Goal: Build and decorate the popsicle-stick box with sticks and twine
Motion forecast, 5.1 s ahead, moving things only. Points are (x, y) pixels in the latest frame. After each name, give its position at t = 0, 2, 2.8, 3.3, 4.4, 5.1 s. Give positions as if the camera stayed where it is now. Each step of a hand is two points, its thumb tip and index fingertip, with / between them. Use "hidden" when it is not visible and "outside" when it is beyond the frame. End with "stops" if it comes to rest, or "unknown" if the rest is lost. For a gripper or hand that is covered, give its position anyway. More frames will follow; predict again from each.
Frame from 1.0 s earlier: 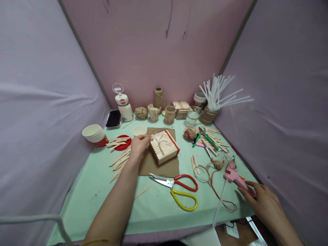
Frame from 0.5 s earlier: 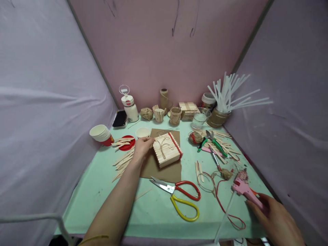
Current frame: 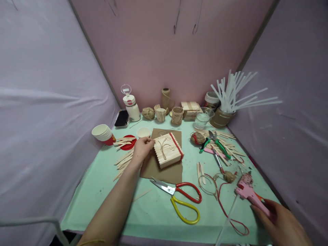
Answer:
pink hot glue gun: (247, 192) (210, 181) (199, 175) (203, 158) (200, 164) (200, 164)
left hand: (153, 141)/(154, 143) (156, 140)/(158, 140) (155, 141)/(156, 140) (151, 137)/(156, 139) (155, 137)/(159, 138) (154, 137)/(156, 138)
right hand: (253, 202)/(258, 202) (213, 191)/(193, 167) (198, 189)/(194, 188) (196, 168)/(199, 176) (192, 169)/(196, 180) (192, 171)/(199, 182)

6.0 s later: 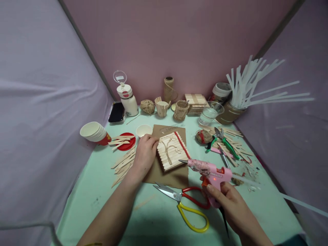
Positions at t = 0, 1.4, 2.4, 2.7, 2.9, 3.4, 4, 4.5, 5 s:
pink hot glue gun: (214, 174) (194, 145) (184, 140) (184, 140) (186, 139) (187, 141) (186, 141) (185, 139) (183, 139)
left hand: (157, 141)/(160, 140) (155, 135)/(158, 136) (157, 137)/(161, 137) (157, 139)/(162, 139) (157, 139)/(162, 139) (158, 138)/(162, 137) (159, 140)/(162, 143) (159, 140)/(162, 142) (155, 137)/(158, 139)
right hand: (205, 183)/(211, 194) (187, 149)/(194, 160) (178, 144)/(187, 154) (178, 144)/(187, 155) (180, 144)/(188, 155) (181, 146)/(188, 155) (180, 146)/(187, 155) (179, 144)/(184, 154) (177, 144)/(187, 154)

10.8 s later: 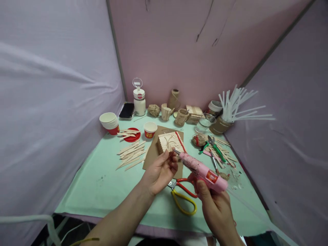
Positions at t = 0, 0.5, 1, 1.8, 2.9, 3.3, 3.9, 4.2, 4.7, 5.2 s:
pink hot glue gun: (206, 176) (204, 175) (205, 176) (207, 179) (261, 196) (260, 194) stops
left hand: (169, 149)/(172, 150) (170, 151)/(174, 149) (171, 152)/(174, 151) (171, 154)/(173, 152) (163, 135)/(165, 134) (162, 136)/(164, 135) (163, 135)/(165, 135) (163, 136)/(164, 136) (162, 136)/(164, 137) (159, 137)/(164, 138)
right hand: (197, 180)/(189, 178) (196, 179)/(188, 182) (197, 182)/(189, 184) (200, 185)/(192, 185) (249, 190)/(238, 196) (249, 190)/(239, 196) stops

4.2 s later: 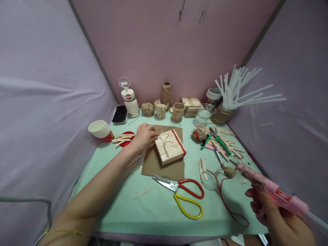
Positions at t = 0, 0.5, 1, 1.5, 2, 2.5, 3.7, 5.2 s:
pink hot glue gun: (274, 193) (274, 193) (273, 193) (274, 192) (277, 195) (285, 197) hidden hidden
left hand: (158, 137)/(160, 136) (156, 138)/(160, 138) (154, 139)/(160, 139) (153, 139)/(160, 138) (152, 140)/(159, 138) (152, 139)/(161, 134) (166, 165)/(158, 131) (173, 164)/(164, 151)
right hand: (258, 188)/(248, 195) (257, 189)/(248, 195) (257, 189)/(247, 195) (257, 190)/(248, 196) (259, 190)/(250, 196) (264, 193)/(254, 195) unknown

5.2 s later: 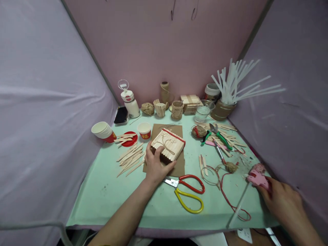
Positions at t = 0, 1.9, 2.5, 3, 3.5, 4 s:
red and yellow scissors: (176, 183) (176, 183) (178, 191) (175, 195) stops
left hand: (173, 161)/(164, 149) (116, 170)/(120, 167) (120, 168)/(123, 167) (128, 162)/(130, 161) (131, 158)/(133, 159) (130, 156)/(133, 160)

